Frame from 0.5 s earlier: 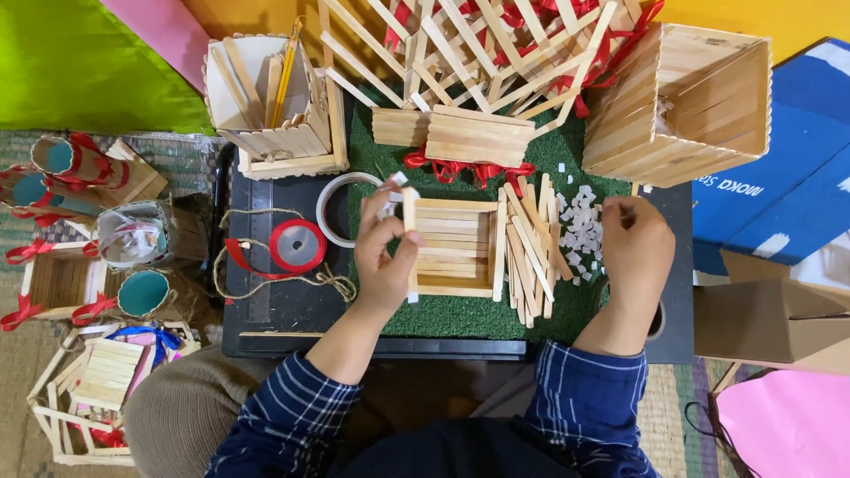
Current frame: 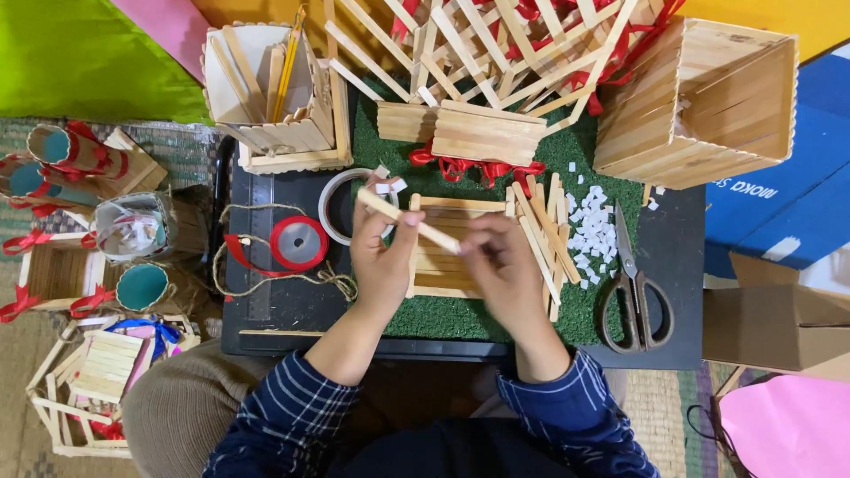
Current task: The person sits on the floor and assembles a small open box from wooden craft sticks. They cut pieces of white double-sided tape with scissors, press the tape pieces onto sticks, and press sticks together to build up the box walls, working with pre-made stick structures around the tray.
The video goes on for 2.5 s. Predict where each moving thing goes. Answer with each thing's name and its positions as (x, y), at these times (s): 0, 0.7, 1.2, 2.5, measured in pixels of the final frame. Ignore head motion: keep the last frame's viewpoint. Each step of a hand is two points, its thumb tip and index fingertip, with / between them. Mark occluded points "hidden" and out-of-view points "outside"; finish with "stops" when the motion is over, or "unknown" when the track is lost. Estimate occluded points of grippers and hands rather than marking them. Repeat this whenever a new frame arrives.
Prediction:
left hand: (420, 216)/(424, 223) (434, 221)/(424, 246) (458, 237)/(449, 235) (435, 236)/(436, 249)
right hand: (468, 247)/(472, 225) (461, 245)/(450, 230) (462, 255)/(455, 242) (449, 276)/(446, 265)

